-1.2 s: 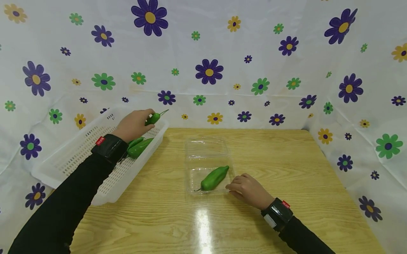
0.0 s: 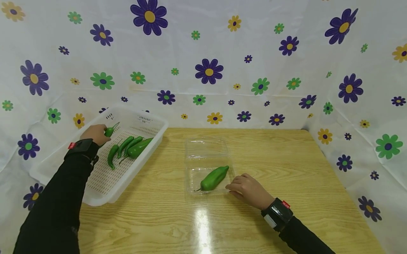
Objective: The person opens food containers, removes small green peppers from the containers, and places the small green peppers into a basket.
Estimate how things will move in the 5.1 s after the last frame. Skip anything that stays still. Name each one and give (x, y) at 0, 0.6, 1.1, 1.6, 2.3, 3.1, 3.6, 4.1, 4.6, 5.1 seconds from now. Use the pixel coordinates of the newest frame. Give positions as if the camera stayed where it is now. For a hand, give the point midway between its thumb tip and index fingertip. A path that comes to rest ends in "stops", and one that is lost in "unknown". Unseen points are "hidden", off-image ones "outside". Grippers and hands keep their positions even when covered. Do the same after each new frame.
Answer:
slender curved green pepper: (107, 132) (104, 141) (105, 147) (105, 149) (106, 151) (102, 156) stops
left hand: (109, 135) (105, 145) (105, 151) (104, 151) (104, 154) (104, 144) (135, 131) (176, 141) (199, 161) (207, 169)

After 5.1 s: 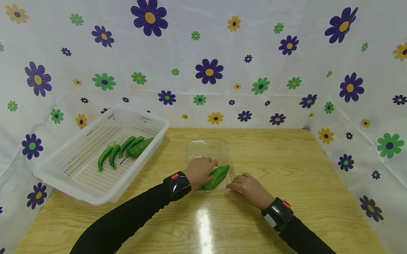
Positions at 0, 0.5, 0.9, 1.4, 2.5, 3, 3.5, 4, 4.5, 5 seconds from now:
large plump green pepper: (215, 178) (217, 177) (218, 176) (218, 176) (219, 172) (219, 170) (217, 167) (186, 149) (140, 131) (122, 137)
left hand: (208, 168) (212, 172) (213, 173) (212, 173) (213, 171) (213, 168) (211, 165) (183, 148) (140, 130) (123, 137)

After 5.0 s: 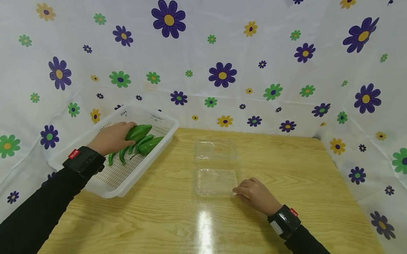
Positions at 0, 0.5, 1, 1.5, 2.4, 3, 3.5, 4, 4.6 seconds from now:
large plump green pepper: (134, 134) (128, 148) (125, 160) (121, 164) (121, 169) (121, 172) (120, 171) (116, 171) (116, 171)
left hand: (134, 134) (129, 148) (125, 159) (121, 163) unknown

